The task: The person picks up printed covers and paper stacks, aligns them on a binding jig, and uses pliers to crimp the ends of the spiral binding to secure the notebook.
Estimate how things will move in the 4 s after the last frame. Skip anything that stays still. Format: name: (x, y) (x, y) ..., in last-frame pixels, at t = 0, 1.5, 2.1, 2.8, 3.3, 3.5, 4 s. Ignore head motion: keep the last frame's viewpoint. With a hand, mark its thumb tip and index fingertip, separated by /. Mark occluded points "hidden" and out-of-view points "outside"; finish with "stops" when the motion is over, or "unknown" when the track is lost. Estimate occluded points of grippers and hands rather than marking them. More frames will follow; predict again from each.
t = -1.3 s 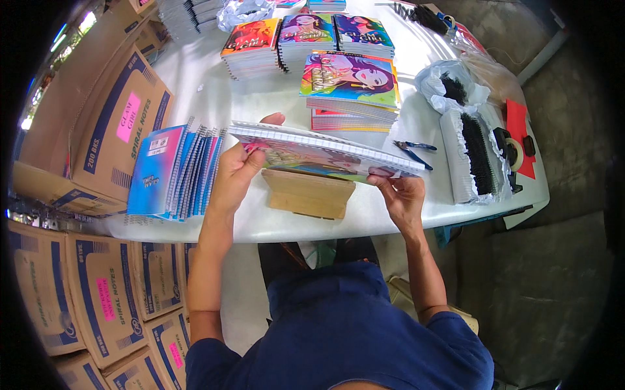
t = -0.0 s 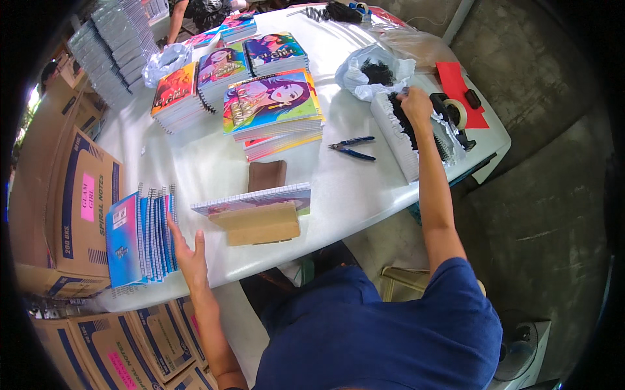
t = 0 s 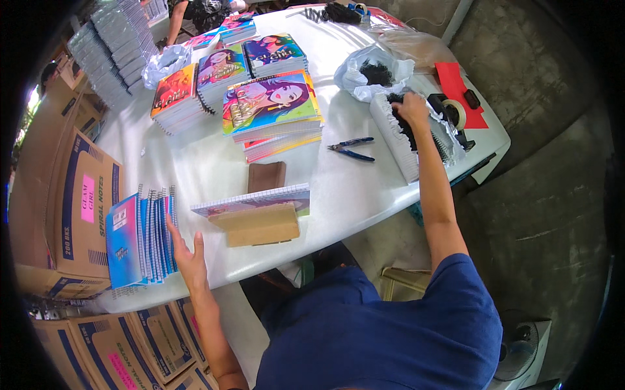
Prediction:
Glam Girl notebook with blue-pink back: (253, 203) (250, 208) (256, 209) (258, 206) (261, 207) (265, 206) (269, 203)
black spiral coil: hidden (314, 189) (329, 203) (327, 190) (318, 192) (317, 190) (302, 191)
brown rubbing pad: (266, 176) (266, 176) (262, 179) (289, 190) (284, 188) (285, 185) (263, 189)
left hand: (199, 232)/(167, 215) (302, 200)/(298, 167) (321, 217)/(319, 182) (295, 207)/(273, 148) (285, 204)/(264, 148) (279, 205)/(258, 149) (263, 207)/(237, 153)
right hand: (402, 100)/(405, 98) (322, 196)/(321, 186) (281, 185)/(274, 177) (319, 181)/(303, 184) (324, 182)/(302, 183) (333, 168)/(305, 178) (293, 171)/(279, 178)

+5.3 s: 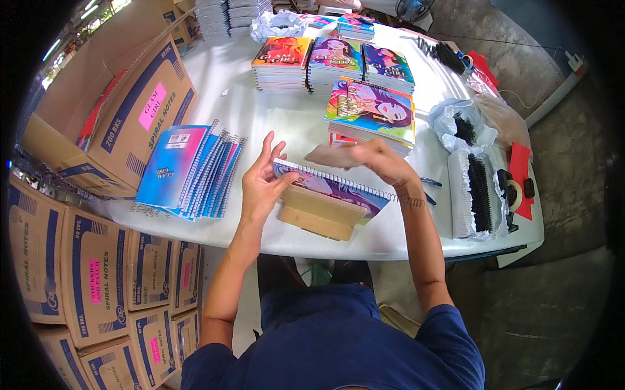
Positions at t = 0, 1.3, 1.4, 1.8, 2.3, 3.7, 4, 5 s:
Glam Girl notebook with blue-pink back: (329, 193) (285, 168) (312, 184) (312, 175) (308, 174) (170, 162) stops
Glam Girl notebook with blue-pink back: (371, 106) (371, 106) (371, 106) (371, 106) (371, 106) (385, 108) (354, 150) (328, 185)
black spiral coil: (347, 183) (311, 158) (339, 196) (348, 184) (345, 184) (193, 166) stops
blue-handled pliers: (428, 187) (418, 184) (416, 186) (366, 233) (355, 234) (444, 193) stops
left hand: (300, 177)/(271, 133) (266, 201)/(255, 146) (321, 229)/(326, 192) (337, 220)/(341, 186) (330, 218)/(340, 186) (301, 146)/(285, 104) (291, 134)/(301, 126) (261, 189)/(238, 160)
right hand: (344, 157)/(338, 164) (419, 197)/(429, 179) (417, 197)/(428, 180) (362, 241)/(366, 212) (354, 247)/(349, 236) (419, 119)/(425, 122) (398, 177)/(407, 174) (481, 163)/(484, 162)

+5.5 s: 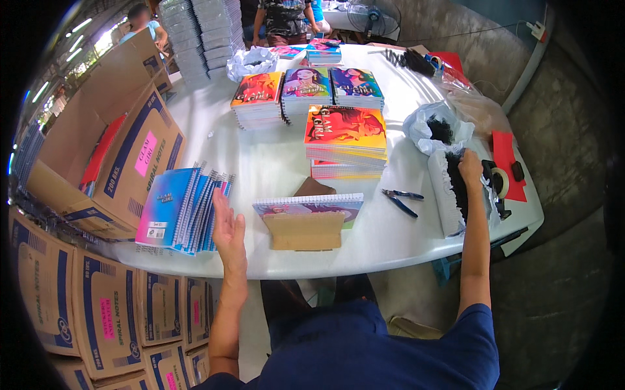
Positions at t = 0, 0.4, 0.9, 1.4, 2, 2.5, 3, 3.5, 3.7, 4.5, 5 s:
black spiral coil: hidden (388, 185) (385, 195) (385, 198) (383, 200) (379, 210) (367, 207) (388, 216) (386, 215) (376, 213) (381, 202)
brown rubbing pad: (313, 188) (313, 188) (313, 188) (313, 188) (313, 188) (313, 188) (313, 188) (313, 188) (313, 188) (313, 188) (364, 181)
left hand: (242, 215)/(216, 191) (352, 203)/(348, 164) (353, 206)/(357, 179) (353, 208)/(358, 183) (352, 214)/(358, 190) (351, 215)/(357, 189) (349, 213)/(356, 189) (348, 214)/(353, 192) (356, 210)/(356, 192) (358, 224)/(360, 195) (343, 213)/(336, 160)
right hand: (463, 159)/(465, 155) (382, 189)/(376, 181) (370, 202)/(366, 189) (369, 204)/(366, 193) (371, 211)/(366, 199) (373, 217)/(365, 208) (360, 213)/(361, 203) (361, 216)/(361, 204) (359, 218)/(360, 206) (365, 192)/(360, 195) (376, 190)/(354, 186)

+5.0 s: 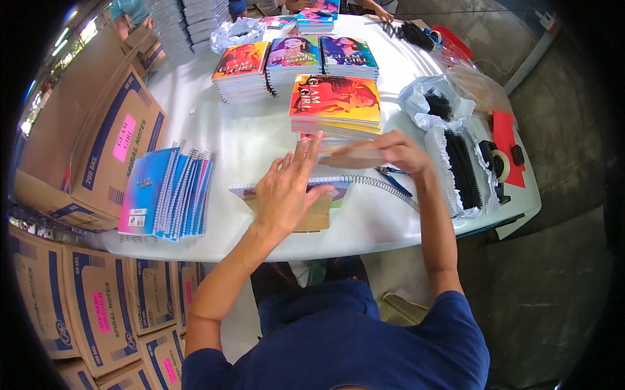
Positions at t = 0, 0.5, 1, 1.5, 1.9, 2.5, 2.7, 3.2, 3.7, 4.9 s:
Glam Girl notebook with blue-pink back: (146, 191) (146, 191) (146, 191) (146, 191) (146, 191) (146, 191) (146, 191) (146, 191) (245, 139) (146, 196)
Glam Girl notebook with blue-pink back: (290, 191) (293, 189) (296, 188) (297, 189) (299, 187) (295, 188) (296, 188) (296, 186) (232, 139) (259, 173)
black spiral coil: (373, 181) (371, 179) (356, 176) (344, 178) (328, 176) (307, 176) (305, 177) (301, 174) (232, 119) (291, 174)
brown rubbing pad: (353, 158) (357, 160) (340, 160) (315, 166) (307, 157) (280, 167) (278, 167) (274, 167) (339, 168) (336, 167)
blue-handled pliers: (394, 177) (394, 177) (394, 177) (394, 177) (394, 177) (394, 177) (394, 177) (394, 177) (394, 177) (302, 217)
left hand: (330, 191)/(323, 134) (327, 191)/(320, 133) (316, 190)/(308, 133) (300, 191)/(288, 130) (287, 190)/(272, 130) (268, 186)/(222, 143) (264, 186)/(220, 147) (259, 182)/(222, 148) (188, 148)/(193, 113) (269, 203)/(269, 170)
right hand: (367, 168)/(343, 163) (372, 166)/(345, 163) (376, 149)/(343, 150) (336, 163)/(323, 170) (328, 149)/(309, 158) (296, 161)/(296, 169) (296, 164)/(297, 170) (281, 169)/(280, 170) (346, 196)/(342, 165) (307, 223)/(307, 217)

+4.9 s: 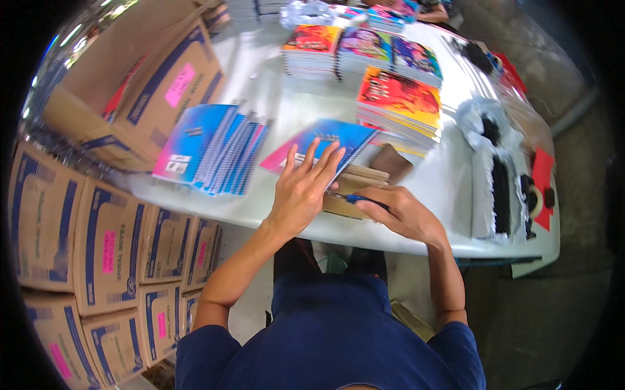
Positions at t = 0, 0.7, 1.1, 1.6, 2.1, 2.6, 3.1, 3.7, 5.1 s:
Glam Girl notebook with blue-pink back: (322, 146) (261, 86) (240, 96) (196, 144) (208, 144) (219, 146) (225, 149) (248, 168) (238, 154)
black spiral coil: (353, 156) (239, 50) (219, 73) (165, 145) (180, 141) (188, 146) (194, 145) (212, 160) (207, 146)
blue-handled pliers: (359, 199) (444, 179) stops
cardboard binding jig: (353, 190) (353, 182) (363, 168) stops
stack of blue spiral notebooks: (215, 150) (215, 150) (215, 150) (215, 150) (221, 155) (228, 155) (231, 157) (250, 175) (244, 158)
left hand: (324, 179)/(335, 146) (169, 96)/(182, 55) (155, 104)/(169, 68) (183, 184)/(171, 166) (204, 175)/(193, 154) (192, 107)/(197, 115) (200, 115)/(209, 128) (228, 144)/(232, 153) (171, 130)/(181, 128)
right hand: (360, 207)/(360, 201) (292, 178)/(295, 146) (246, 121)/(256, 95) (229, 130)/(202, 128) (218, 107)/(246, 109) (274, 126)/(275, 134) (314, 138)/(323, 136) (293, 146)/(288, 151) (309, 129)/(314, 127)

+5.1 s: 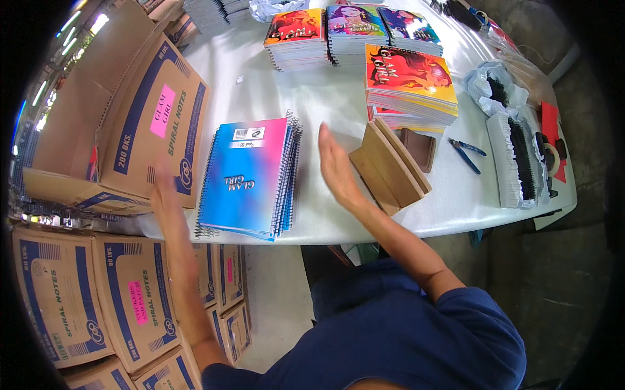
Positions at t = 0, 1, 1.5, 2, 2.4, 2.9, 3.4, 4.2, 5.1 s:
Glam Girl notebook with blue-pink back: (243, 176) (244, 202) (250, 193) (249, 190) (249, 185) (242, 185) (251, 183) (246, 183) (250, 177)
black spiral coil: (207, 177) (208, 184) (212, 172) (213, 173) (215, 166) (209, 163) (212, 160) (216, 156) (217, 153)
blue-handled pliers: (466, 152) (466, 152) (466, 152) (466, 152) (466, 152) (466, 152) (453, 140) (448, 144) (397, 204)
stack of blue spiral notebooks: (251, 179) (254, 206) (258, 199) (258, 197) (261, 193) (256, 193) (265, 194) stops
left hand: (163, 175)/(173, 166) (205, 153)/(215, 153) (214, 254)/(214, 238) (217, 248)/(219, 229) (185, 251)/(173, 237) (222, 131)/(236, 158) (258, 142)/(237, 96) (311, 173)/(295, 153) (333, 162)/(319, 147)
right hand: (316, 131)/(316, 125) (307, 207)/(317, 186) (303, 132)/(304, 149) (308, 130)/(302, 158) (322, 125)/(312, 139) (263, 242)/(250, 208) (450, 143)/(452, 127) (450, 158)/(452, 147) (409, 212)/(392, 209)

